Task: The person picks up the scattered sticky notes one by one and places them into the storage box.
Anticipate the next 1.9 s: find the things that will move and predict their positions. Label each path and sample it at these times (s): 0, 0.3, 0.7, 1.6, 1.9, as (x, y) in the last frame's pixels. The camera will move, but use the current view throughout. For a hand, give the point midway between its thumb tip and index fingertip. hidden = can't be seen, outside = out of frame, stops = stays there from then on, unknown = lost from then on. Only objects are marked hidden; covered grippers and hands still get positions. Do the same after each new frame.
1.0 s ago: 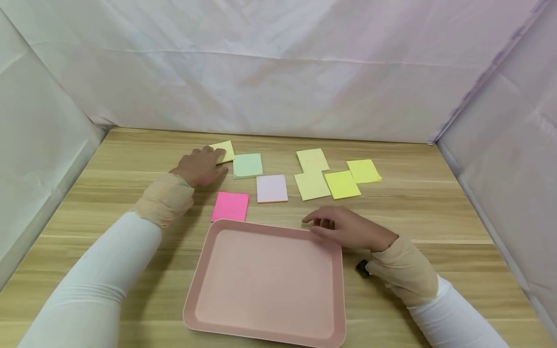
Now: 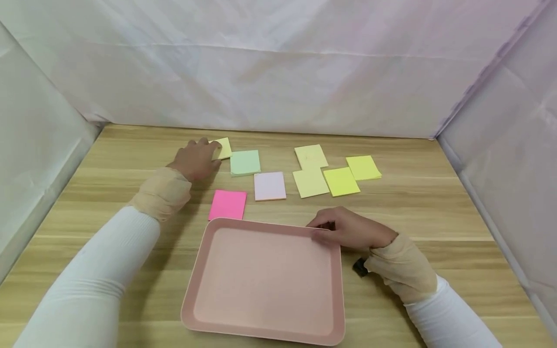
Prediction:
pink plastic tray: (265, 279) (266, 278) (270, 270) (276, 252) (277, 249)
right hand: (309, 237) (309, 235) (311, 228) (318, 216) (320, 213)

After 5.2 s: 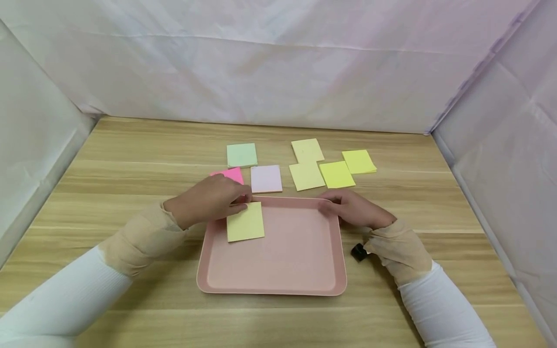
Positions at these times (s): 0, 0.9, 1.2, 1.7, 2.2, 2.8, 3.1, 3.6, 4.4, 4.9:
left hand: (243, 207) (262, 236) (254, 236) (250, 235) (253, 210) (228, 172) (228, 176) (231, 185) (225, 184) (217, 182)

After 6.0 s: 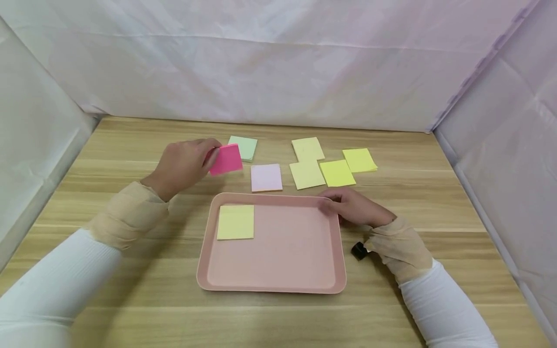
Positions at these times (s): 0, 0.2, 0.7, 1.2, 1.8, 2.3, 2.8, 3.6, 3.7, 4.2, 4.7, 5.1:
hot pink sticky note pad: (225, 159) (229, 161) (248, 175) (266, 198) (274, 226) (270, 226) (271, 226) stops
left hand: (216, 150) (220, 152) (240, 165) (260, 189) (269, 215) (269, 210) (265, 218) (262, 231) (262, 230) (260, 227) (261, 228) (259, 217)

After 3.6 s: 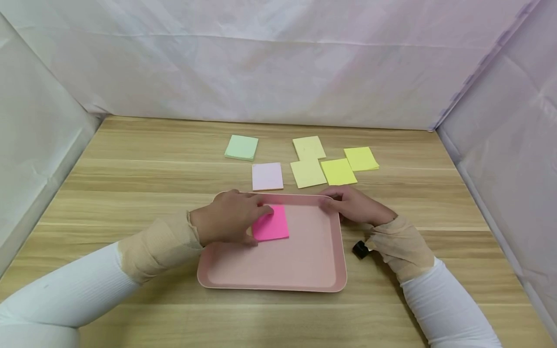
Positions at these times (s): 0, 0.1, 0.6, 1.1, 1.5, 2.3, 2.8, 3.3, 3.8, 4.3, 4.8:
left hand: (262, 229) (262, 228) (260, 226) (261, 226) (259, 216) (248, 199) (241, 196) stops

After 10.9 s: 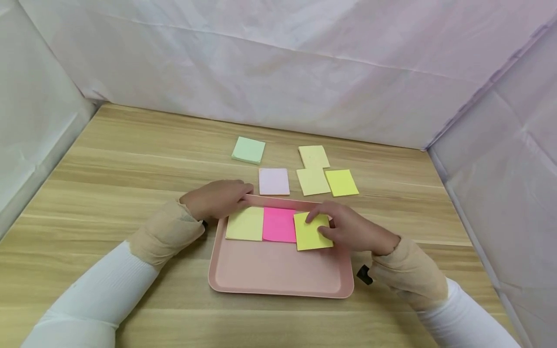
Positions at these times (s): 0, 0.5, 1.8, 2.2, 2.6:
right hand: (315, 227) (317, 225) (312, 204) (315, 182) (314, 173)

